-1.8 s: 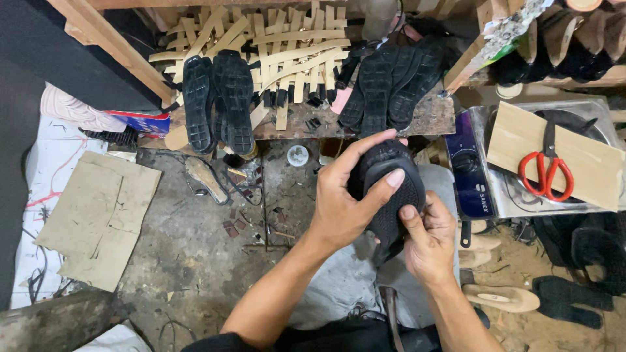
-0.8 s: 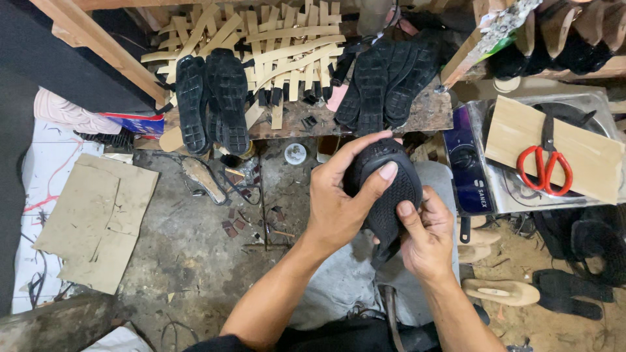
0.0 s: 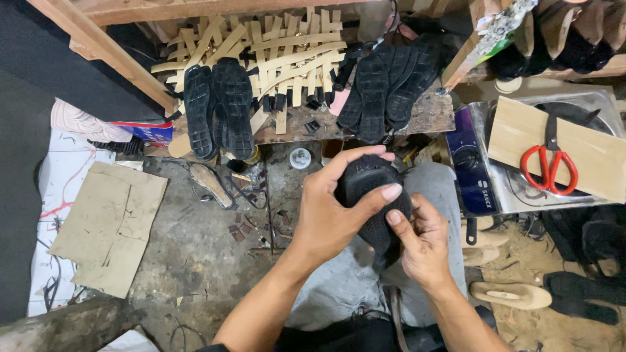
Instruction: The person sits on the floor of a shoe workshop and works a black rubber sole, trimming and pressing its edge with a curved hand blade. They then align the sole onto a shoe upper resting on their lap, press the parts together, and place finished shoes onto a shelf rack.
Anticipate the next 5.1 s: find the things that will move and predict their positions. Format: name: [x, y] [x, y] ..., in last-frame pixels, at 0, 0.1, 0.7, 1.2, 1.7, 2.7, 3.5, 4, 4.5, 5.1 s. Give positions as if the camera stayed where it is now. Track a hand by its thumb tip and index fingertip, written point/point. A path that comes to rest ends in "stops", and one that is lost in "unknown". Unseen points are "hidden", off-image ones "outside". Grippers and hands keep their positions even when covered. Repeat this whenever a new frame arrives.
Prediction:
black rubber sole: [379, 207] [378, 210] [343, 200] [325, 197] [321, 186] [348, 156] [368, 188] [421, 280] [402, 295] [400, 282]
black shoe upper on wooden last: [366, 171] [363, 173] [347, 176] [341, 181] [334, 171] [342, 186] [378, 170] [416, 244] [412, 239] [411, 229]
left hand: [381, 179]/[380, 154] [385, 178]/[381, 155] [329, 160]/[334, 144] [296, 151]/[304, 136] [316, 174]/[305, 151] [338, 130]/[329, 123] [358, 178]/[334, 147] [386, 320]/[361, 276] [398, 277]/[393, 254] [393, 269]/[386, 248]
right hand: [391, 214]/[389, 212] [391, 214]/[388, 211] [358, 210]/[358, 213] [347, 215]/[358, 234] [343, 200]/[358, 217] [363, 159]/[359, 172] [418, 232]/[405, 211] [440, 275]/[485, 233] [413, 305]/[437, 274] [405, 289]/[429, 254]

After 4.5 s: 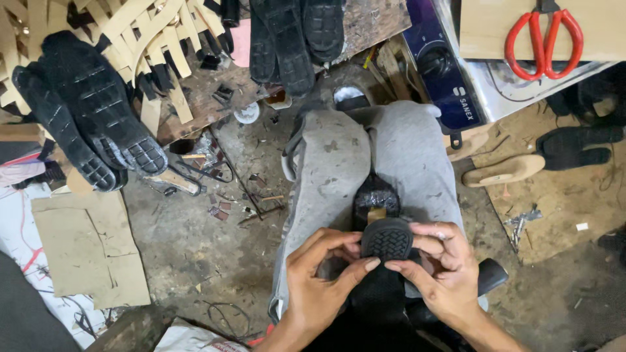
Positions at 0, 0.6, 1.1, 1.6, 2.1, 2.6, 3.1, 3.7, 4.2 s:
black rubber sole: [382, 269] [376, 257] [374, 251] [392, 269] [389, 280] [422, 273] [425, 263] [367, 207] [345, 195]
black shoe upper on wooden last: [377, 207] [374, 194] [371, 189] [379, 250] [376, 261] [420, 239] [422, 217] [358, 175] [341, 172]
left hand: [372, 259]/[359, 236] [365, 245]/[351, 223] [366, 237]/[342, 204] [400, 283]/[380, 216] [408, 297]/[389, 241] [450, 301]/[439, 238] [457, 275]/[478, 249] [337, 203]/[317, 171] [335, 209]/[310, 173]
right hand: [398, 265]/[417, 223] [385, 256]/[402, 212] [386, 248]/[406, 157] [404, 291]/[433, 231] [401, 281]/[420, 260] [432, 258]/[468, 244] [438, 235]/[464, 231] [378, 213]/[415, 160] [358, 200]/[366, 178]

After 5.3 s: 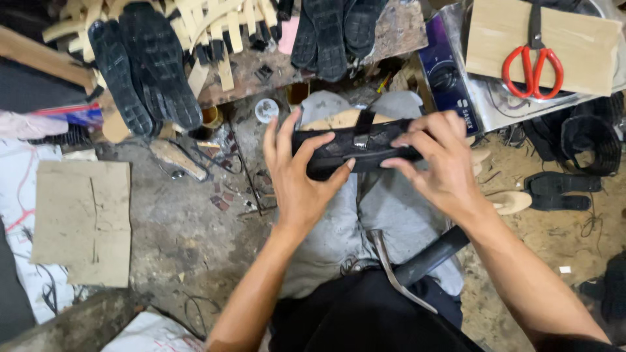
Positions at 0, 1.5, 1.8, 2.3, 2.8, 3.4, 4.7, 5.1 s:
black rubber sole: [362, 164] [381, 165] [372, 167] [378, 168] [382, 171] [382, 171] [388, 199] [390, 194]
black shoe upper on wooden last: [357, 140] [378, 143] [360, 144] [367, 147] [373, 148] [372, 147] [412, 161] [410, 156]
left hand: [348, 163]/[331, 134] [374, 167]/[374, 128] [408, 166]/[415, 125] [419, 164]/[426, 131] [430, 163]/[436, 134] [421, 172]/[428, 132] [411, 207]/[410, 172] [402, 198]/[404, 169]
right hand: [382, 166]/[399, 141] [402, 170]/[406, 127] [417, 167]/[423, 150] [430, 165]/[447, 146] [437, 163]/[451, 137] [435, 155]/[435, 138] [418, 197]/[427, 191] [402, 191]/[434, 171]

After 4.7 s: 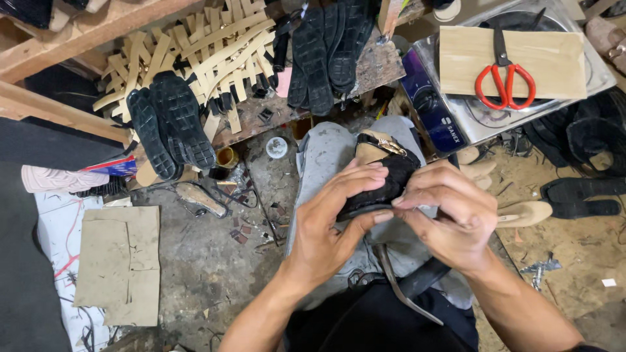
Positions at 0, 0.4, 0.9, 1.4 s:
black rubber sole: [368, 209] [370, 204] [355, 204] [330, 191]
black shoe upper on wooden last: [383, 174] [383, 171] [370, 172] [335, 169]
left hand: [387, 214]/[378, 182] [377, 206]/[374, 180] [374, 206]/[357, 175] [314, 197]/[305, 174]
right hand: [399, 206]/[402, 199] [385, 203]/[408, 182] [381, 197]/[395, 186] [354, 200]/[365, 169]

